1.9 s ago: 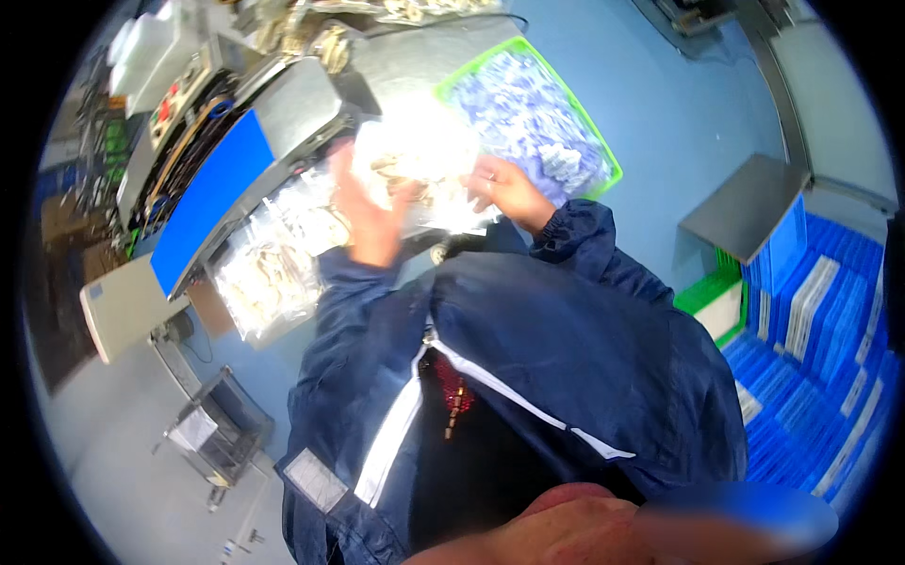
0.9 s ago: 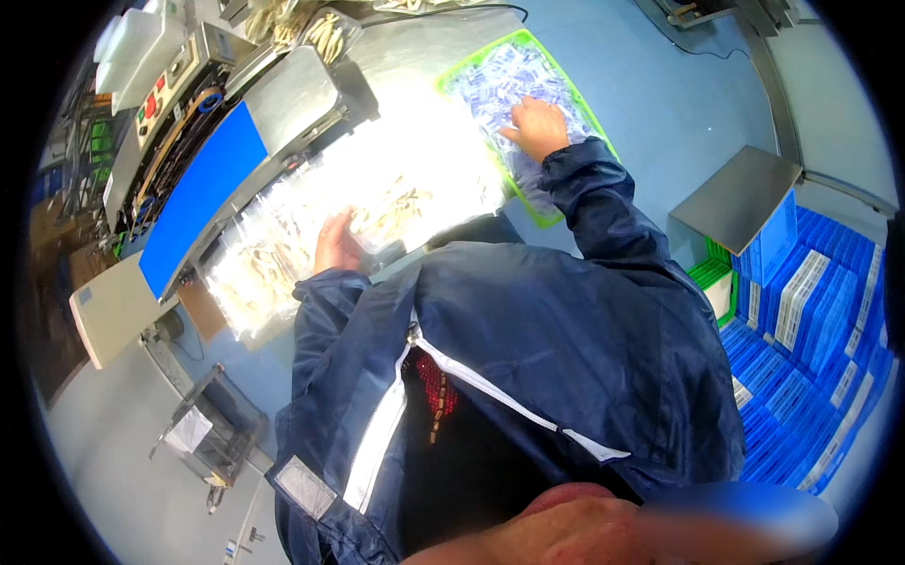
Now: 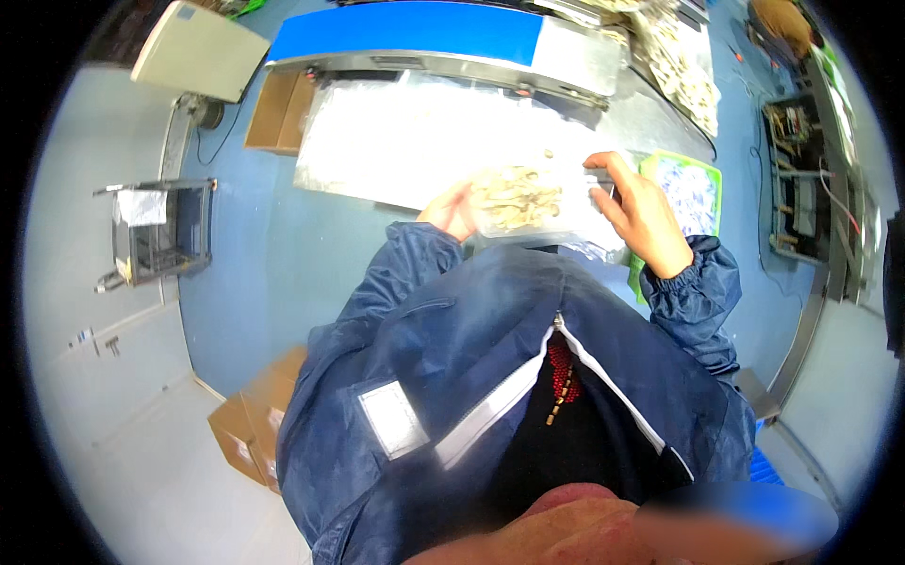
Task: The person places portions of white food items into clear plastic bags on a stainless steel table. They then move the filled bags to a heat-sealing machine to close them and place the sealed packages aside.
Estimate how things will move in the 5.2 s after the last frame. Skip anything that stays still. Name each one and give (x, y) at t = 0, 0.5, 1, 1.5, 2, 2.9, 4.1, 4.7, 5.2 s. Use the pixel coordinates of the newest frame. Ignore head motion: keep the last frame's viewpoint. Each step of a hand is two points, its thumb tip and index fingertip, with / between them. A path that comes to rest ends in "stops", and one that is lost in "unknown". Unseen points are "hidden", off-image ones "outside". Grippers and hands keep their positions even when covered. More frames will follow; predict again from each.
clear bag with tray of white food sticks: (520, 198) (392, 139) (351, 129) (356, 113) stops
clear tray of white food sticks: hidden hidden hidden hidden (726, 80) (691, 34) (650, 229) (647, 236) (665, 204)
clear plastic bag: hidden hidden (551, 165) (565, 161) (619, 158) (579, 144) (608, 171) (622, 193) (639, 179)
left hand: (467, 179)/(493, 174) (364, 147)/(380, 136) (319, 142)/(305, 154) (561, 143)/(567, 120) (643, 138)/(640, 151) (568, 145)/(574, 138) (585, 190)/(584, 181) (599, 216)/(612, 202) (632, 243)/(639, 239)
right hand: (597, 195)/(594, 165) (632, 130)/(639, 123) (610, 143)/(611, 138) (603, 135)/(605, 132) (649, 156)/(643, 170) (699, 53)/(701, 53) (652, 254)/(645, 253) (624, 247)/(632, 235) (634, 217)/(631, 212)

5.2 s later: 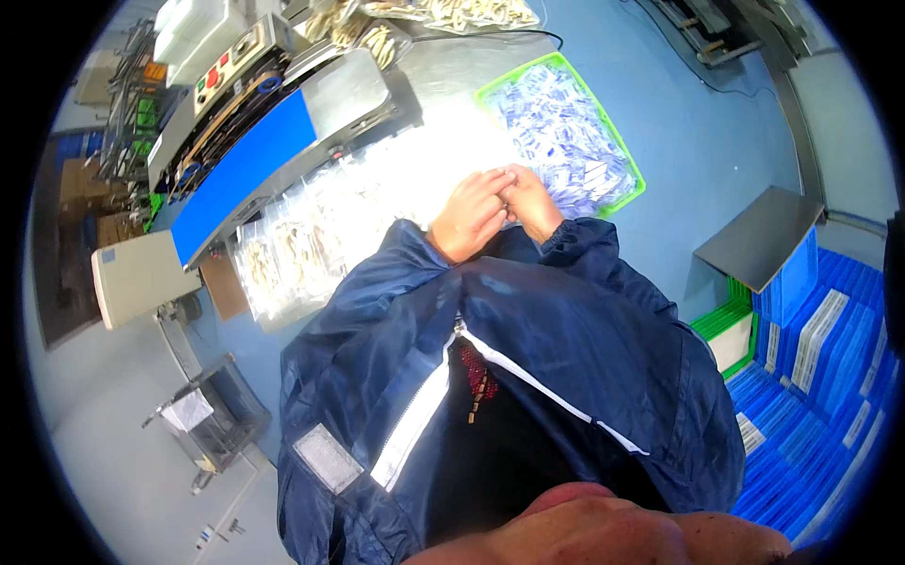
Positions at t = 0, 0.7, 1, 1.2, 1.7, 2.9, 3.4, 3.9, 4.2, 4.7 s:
clear tray of white food sticks: (460, 177) (436, 199) (428, 200) (427, 200) (406, 222) (331, 252) (277, 266) (268, 258) stops
clear plastic bag: (450, 162) (450, 198) (444, 197) (442, 196) (423, 212) (333, 238) (273, 257) (265, 254) stops
left hand: (500, 215)/(503, 206) (396, 188)/(400, 180) (388, 188)/(393, 182) (384, 189)/(390, 183) (366, 218)/(368, 210) (302, 275)/(310, 254) (283, 290)/(281, 300) (377, 189)/(389, 188) (414, 190)/(416, 181) (391, 196)/(388, 195)
right hand: (495, 186)/(492, 181) (595, 176)/(604, 164) (577, 153)/(585, 146) (545, 146)/(551, 140) (548, 144)/(560, 141) (413, 104)/(415, 97) (455, 120)/(459, 117) (391, 201)/(399, 202) (420, 177)/(427, 172) (568, 195)/(567, 182)

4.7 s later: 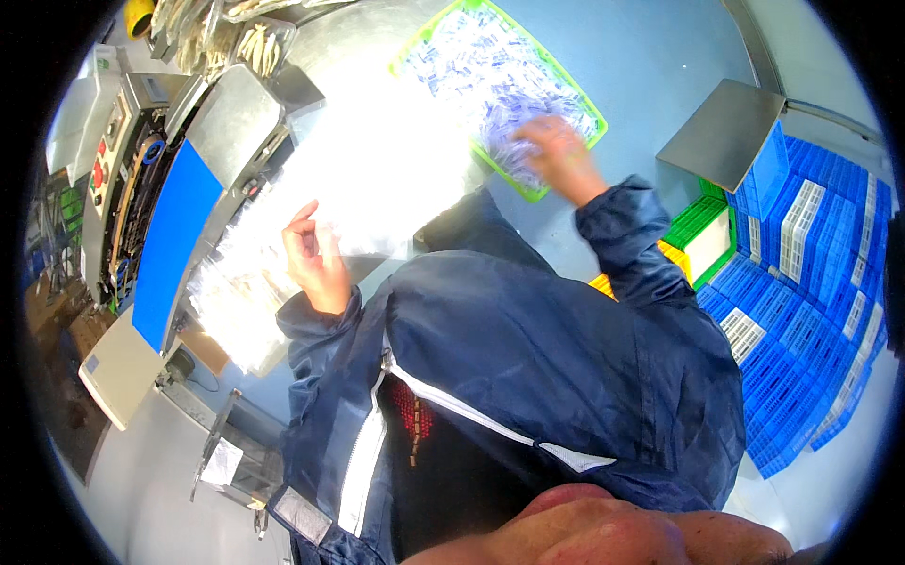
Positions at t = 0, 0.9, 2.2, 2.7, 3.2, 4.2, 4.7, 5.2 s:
clear tray of white food sticks: hidden hidden outside (438, 177) (426, 187) (466, 178) (461, 177) (444, 157)
clear plastic bag: (361, 198) (378, 163) (342, 167) (369, 179) (383, 171) (400, 160) (408, 146) (383, 140)
left hand: (323, 223)/(320, 223) (338, 188)/(334, 182) (335, 196)/(329, 189) (367, 168)/(355, 163) (388, 196)/(376, 179) (373, 159)/(356, 137) (374, 151)/(372, 142) (387, 155)/(379, 152)
right hand: (523, 156)/(518, 141) (519, 102)/(506, 88) outside (515, 170)/(508, 175) (472, 200)/(480, 202) (513, 184)/(515, 188) (507, 174)/(512, 176) (501, 145)/(501, 145)

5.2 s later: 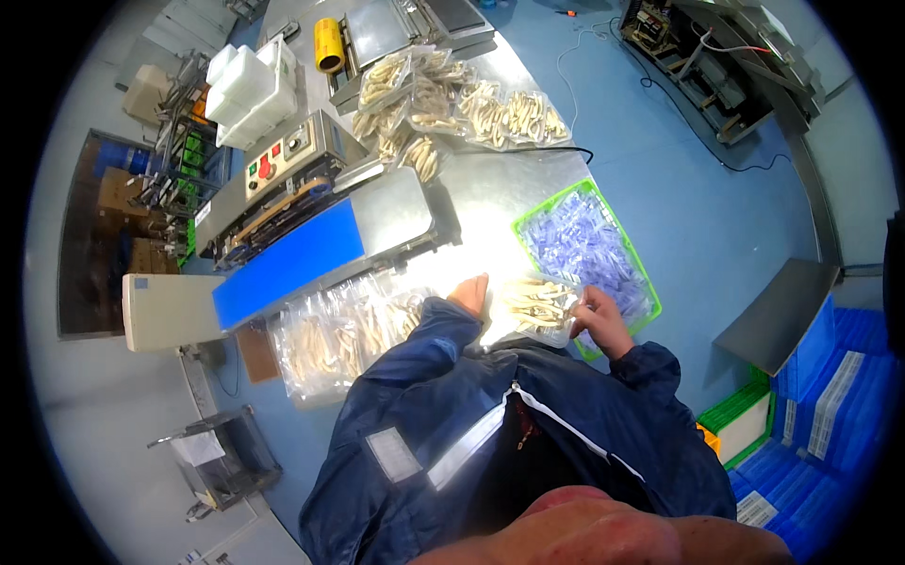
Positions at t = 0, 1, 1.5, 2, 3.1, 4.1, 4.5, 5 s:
clear tray of white food sticks: (534, 305) (521, 337) (525, 319) (527, 311) (446, 325) (429, 316) (412, 318) (405, 281)
clear plastic bag: (492, 275) (502, 292) (504, 286) (508, 293) (467, 317) (444, 303) (423, 308) (405, 265)
small white and blue sachet: hidden hidden hidden hidden hidden (579, 259) (432, 323) hidden
left hand: (491, 288)/(485, 284) (470, 294)/(469, 287) (482, 300)/(474, 293) (493, 320)/(490, 311) (418, 329)/(429, 319) (397, 333)/(405, 324) (371, 354)/(388, 325) (360, 343)/(366, 309)
right hand: (577, 308)/(577, 308) (565, 341)/(559, 340) (566, 343)/(563, 341) (551, 335)/(557, 339) (557, 328)/(558, 327) (585, 264)/(587, 248) (447, 341)/(440, 308) (396, 363)/(384, 297)

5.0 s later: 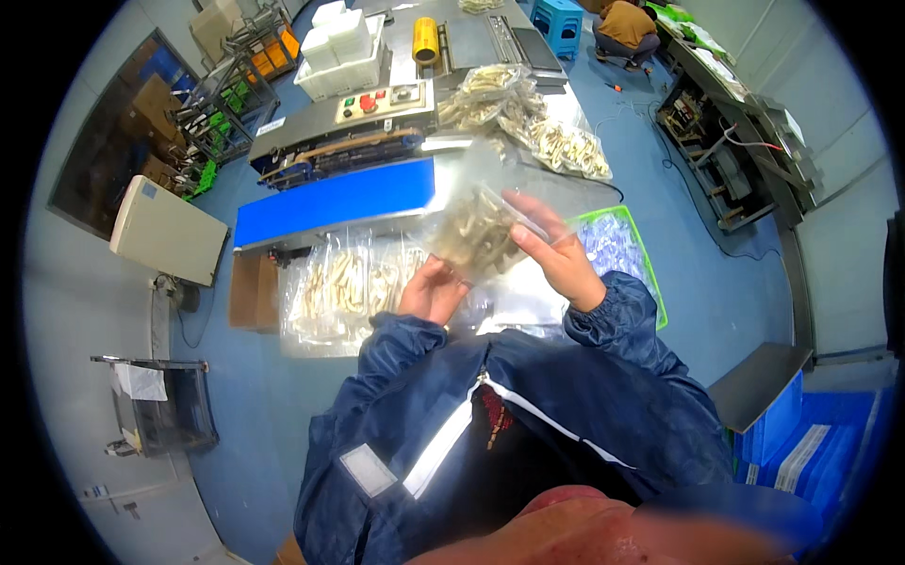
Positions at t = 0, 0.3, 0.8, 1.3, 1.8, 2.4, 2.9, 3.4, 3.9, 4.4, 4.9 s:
clear tray of white food sticks: (478, 234) (491, 217) (291, 143) (242, 179) (434, 152) (446, 145) (427, 149) (391, 152) (376, 144) stops
clear plastic bag: (484, 220) (489, 207) (299, 142) (248, 176) (435, 147) (447, 141) (428, 147) (392, 151) (375, 144) stops
clear bag with tray of white food sticks: hidden hidden hidden hidden (464, 303) (464, 303) (464, 303) (464, 303) (464, 303) (469, 283) (468, 203)
left hand: (435, 264)/(449, 238) (444, 250)/(446, 234) (384, 215)/(399, 207) (355, 210)/(371, 211) (434, 168)/(442, 171) (427, 164)/(433, 166) (407, 168)/(412, 169) (370, 173)/(364, 172) (439, 280)/(439, 272) (436, 261)/(445, 253) (426, 169)/(432, 175)
right hand: (508, 257)/(509, 205) (495, 251)/(479, 226) (459, 200)/(449, 200) (448, 208)/(437, 215) (500, 163)/(496, 170) (491, 154)/(488, 162) (467, 153)/(464, 162) (443, 160)/(445, 168) (483, 267)/(484, 266) (498, 254)/(498, 251) (498, 165)/(499, 173)

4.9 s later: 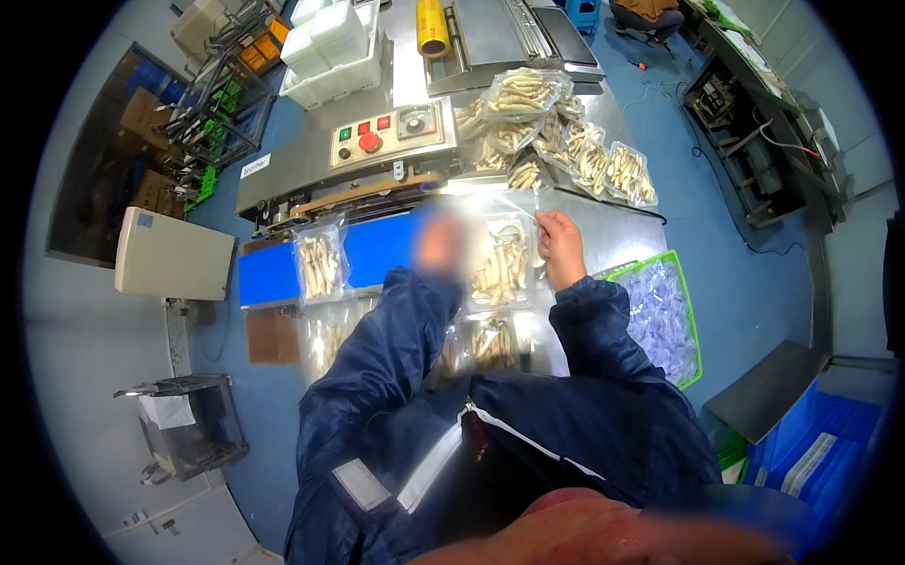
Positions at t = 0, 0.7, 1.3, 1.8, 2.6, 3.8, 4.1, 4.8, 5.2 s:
clear bag with tray of white food sticks: (499, 257) (497, 235) (491, 232) (472, 231) (328, 263) stops
clear bag with tray of white food sticks: (491, 343) (491, 343) (491, 343) (491, 343) (473, 337) (494, 226) (481, 223) (437, 236) (401, 243)
left hand: (445, 214)/(452, 219) (454, 199)/(458, 201) (447, 199)/(452, 198) (421, 202)/(426, 203) (397, 282)/(395, 274) (450, 194)/(451, 194) (434, 198)/(442, 197) (380, 207)/(382, 206) (398, 351)/(379, 332)
right hand: (536, 216)/(537, 226) (531, 196)/(530, 204) (528, 194)/(529, 201) (503, 194)/(503, 203) (505, 286)/(511, 291) (530, 186)/(530, 193) (512, 182)/(514, 191) (462, 188)/(465, 203) (439, 331)/(441, 330)

